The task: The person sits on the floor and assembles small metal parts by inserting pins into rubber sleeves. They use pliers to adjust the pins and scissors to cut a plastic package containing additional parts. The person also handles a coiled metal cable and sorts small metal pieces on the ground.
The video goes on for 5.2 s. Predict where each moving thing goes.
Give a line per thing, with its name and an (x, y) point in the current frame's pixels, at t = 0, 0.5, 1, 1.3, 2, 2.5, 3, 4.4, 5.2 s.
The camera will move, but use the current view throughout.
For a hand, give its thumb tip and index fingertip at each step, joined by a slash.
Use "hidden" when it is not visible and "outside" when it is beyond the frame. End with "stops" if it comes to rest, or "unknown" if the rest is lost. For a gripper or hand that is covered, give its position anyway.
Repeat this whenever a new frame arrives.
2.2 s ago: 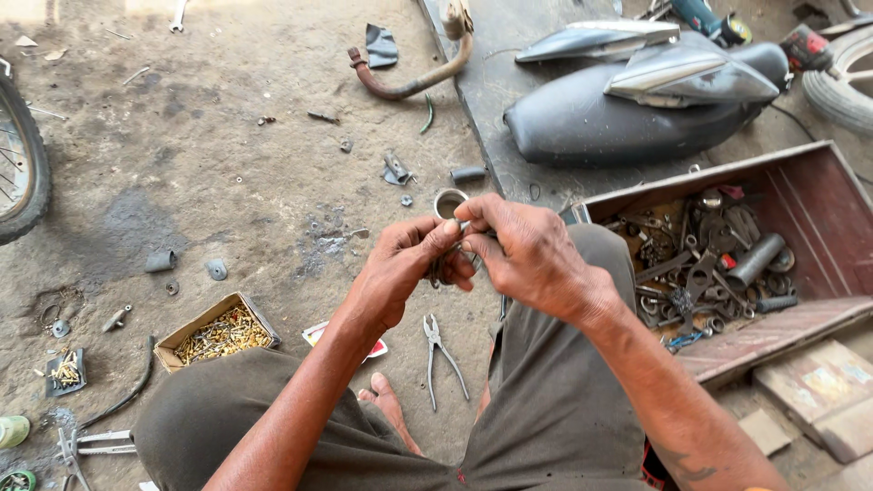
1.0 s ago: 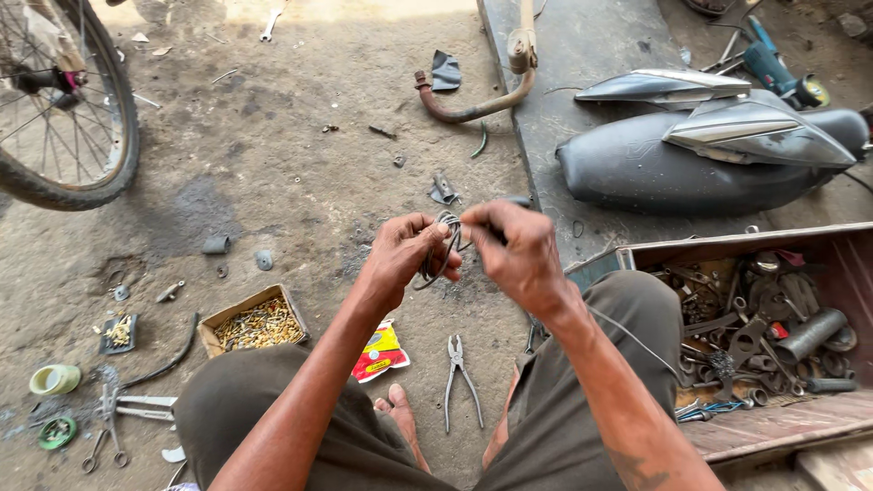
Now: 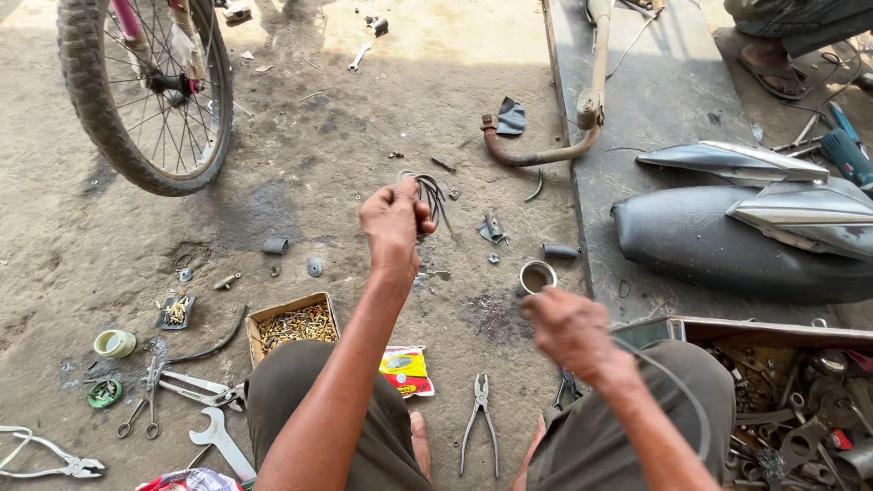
coiled metal cable: (426, 202) (502, 268) (460, 227) (451, 194) (510, 272) (535, 274) (529, 268) (544, 296) (525, 278)
left hand: (409, 180)/(420, 191) (503, 241)/(507, 261) (453, 187)/(459, 208) (443, 170)/(450, 185) (520, 244)/(514, 269) (535, 265)/(522, 257) (531, 255)/(521, 235) (559, 300)/(566, 288) (535, 254)/(531, 263)
right hand: (529, 309)/(530, 309) (528, 239)/(533, 236) (570, 245)/(570, 242) (513, 289)/(510, 284) (543, 252)/(536, 242) (536, 259)/(531, 249) (535, 266)/(530, 255) (584, 267)/(582, 257) (558, 274)/(549, 253)

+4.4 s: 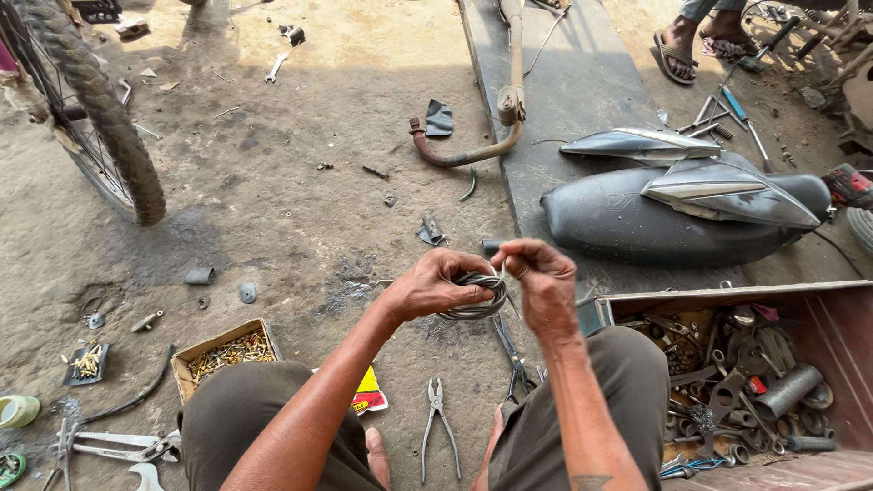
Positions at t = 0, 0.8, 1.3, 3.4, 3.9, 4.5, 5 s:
coiled metal cable: (475, 293) (454, 278) (454, 261) hidden outside outside outside
left hand: (486, 295)/(494, 283) (461, 253)/(459, 262) (460, 245)/(460, 253) unknown
right hand: (506, 260)/(503, 250) (483, 269)/(474, 250) (488, 275)/(503, 246) unknown

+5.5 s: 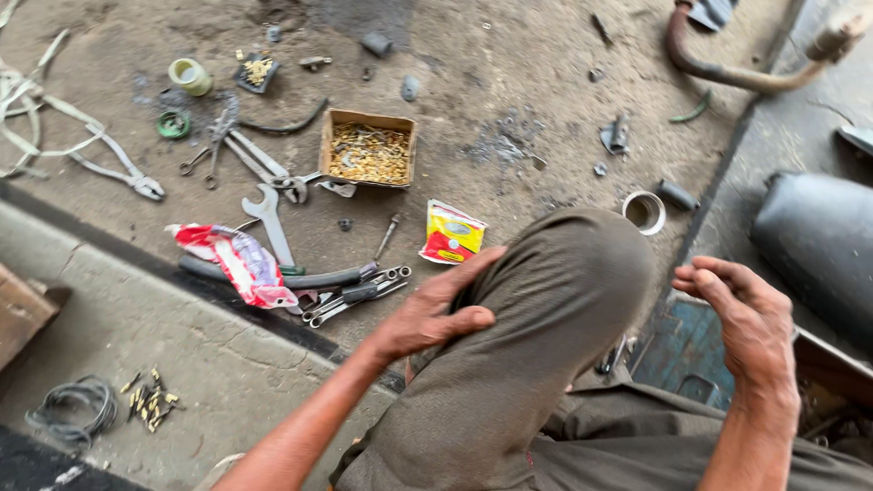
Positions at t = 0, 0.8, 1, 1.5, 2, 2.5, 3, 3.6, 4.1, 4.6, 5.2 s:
red and yellow plastic cable packet: (452, 235) (454, 229) (455, 213) (447, 135) (483, 104) (699, 35) (737, 129) (692, 163) (682, 173) (699, 168) (698, 124)
large black-handled scissors: hidden (611, 314) (611, 307) (610, 306) (609, 305) (604, 311) (627, 285) outside outside outside outside
left hand: (486, 316)/(493, 254) (442, 235)/(444, 244) (447, 212)/(440, 212) (410, 126)/(414, 124) (453, 64)/(454, 64) outside (798, 36)/(794, 41) (733, 74)/(720, 83) (677, 87)/(661, 108) (733, 154)/(723, 140) (737, 119)/(729, 73)
right hand: (701, 273)/(697, 259) (589, 310)/(603, 319) (581, 327)/(589, 347) (571, 308)/(597, 328) (568, 308)/(604, 317) (578, 313)/(599, 314) (615, 278)/(618, 276) (784, 195)/(826, 165) (803, 188)/(838, 153) (801, 176)/(851, 140) (781, 164)/(836, 123)

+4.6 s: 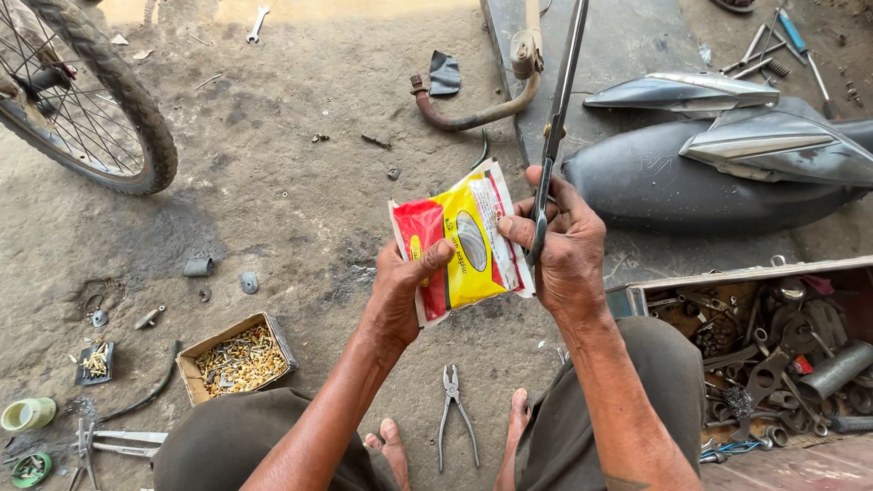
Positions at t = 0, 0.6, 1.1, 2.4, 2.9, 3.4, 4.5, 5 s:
red and yellow plastic cable packet: (461, 243) (434, 218) (394, 190) (354, 157) (370, 162) (384, 174) (431, 207) (428, 220)
large black-handled scissors: (552, 136) (516, 134) (551, 133) (476, 256) (483, 248) (483, 245) (499, 245) (490, 246)
left hand: (451, 243)/(452, 224) (432, 222)/(411, 189) (408, 195)/(392, 169) (372, 162)/(357, 137) (387, 169)/(373, 143) (397, 179)/(391, 157) (441, 216)/(438, 196) (434, 230)/(433, 207)
right hand: (507, 226)/(525, 177) (489, 226)/(509, 170) (538, 207)/(534, 168) (484, 333)/(479, 276) (489, 328)/(493, 272) (490, 332)/(494, 275) (498, 313)/(500, 267) (493, 316)/(491, 272)

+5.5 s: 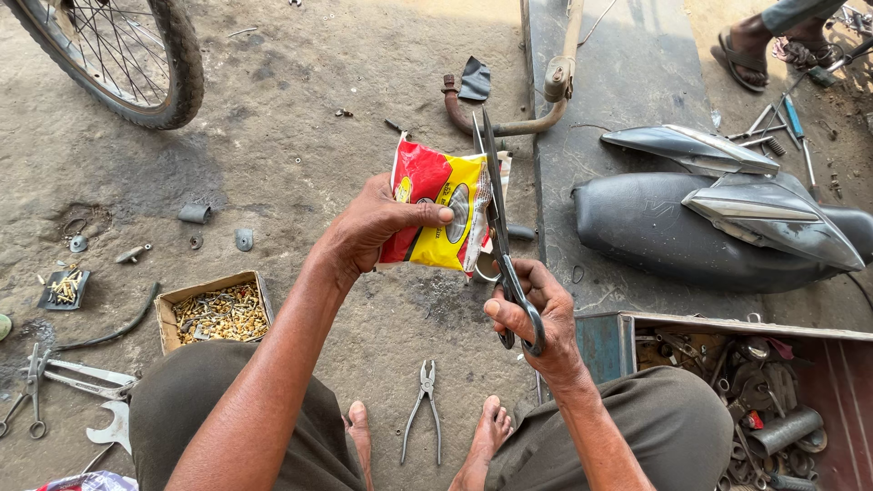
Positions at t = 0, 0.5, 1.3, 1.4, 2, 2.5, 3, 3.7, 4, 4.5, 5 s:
red and yellow plastic cable packet: (438, 206) (427, 202) (376, 173) (376, 171) (409, 173) (426, 193) (444, 205) (487, 222) (489, 222) (468, 214) (473, 235)
large black-handled scissors: (499, 243) (495, 248) (420, 320) (418, 343) (427, 376) (435, 383) stops
left hand: (448, 215)/(449, 195) (424, 193)/(426, 181) (318, 119)/(372, 127) (324, 120)/(378, 127) (346, 130)/(398, 133) (370, 142)/(398, 171) (387, 156)/(411, 187) (490, 242)/(479, 232) (480, 239)/(480, 236) (466, 232)/(463, 232) (456, 240)/(457, 242)
right hand: (493, 307)/(498, 270) (495, 317)/(486, 273) (421, 364)/(432, 330) (428, 382)/(432, 343) (443, 396)/(440, 383) (486, 253)/(478, 222) (487, 248)/(475, 239) (499, 240)/(499, 239) (493, 247)/(489, 242) (490, 235)/(488, 232) (493, 230)/(493, 234)

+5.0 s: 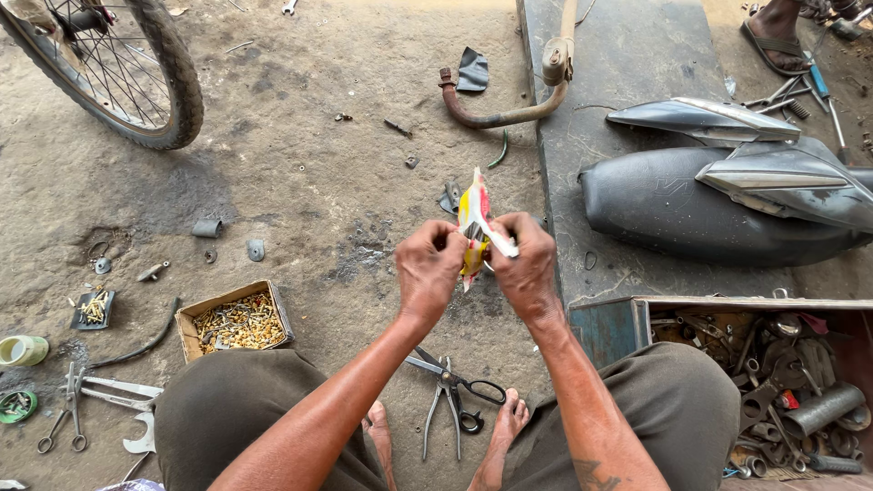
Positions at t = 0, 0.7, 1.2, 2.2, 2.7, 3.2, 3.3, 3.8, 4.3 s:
red and yellow plastic cable packet: (476, 229) (473, 227) (485, 245) (489, 267) (492, 279) (474, 268) (472, 267) (467, 259) (475, 258)
left hand: (459, 235)/(460, 237) (462, 235)/(464, 236) (455, 231)/(459, 232) (483, 226)/(474, 223) (449, 204)/(475, 232) (435, 200)/(443, 218) (433, 204)/(440, 210) (430, 201)/(435, 206) (423, 204)/(451, 232)
right hand: (496, 222)/(497, 226) (484, 239)/(487, 219) (518, 219)/(510, 225) (510, 240)/(504, 240) (520, 259)/(513, 251) (509, 264)/(500, 253) (495, 272)/(486, 252) (493, 261)/(490, 254) (527, 242)/(528, 231)

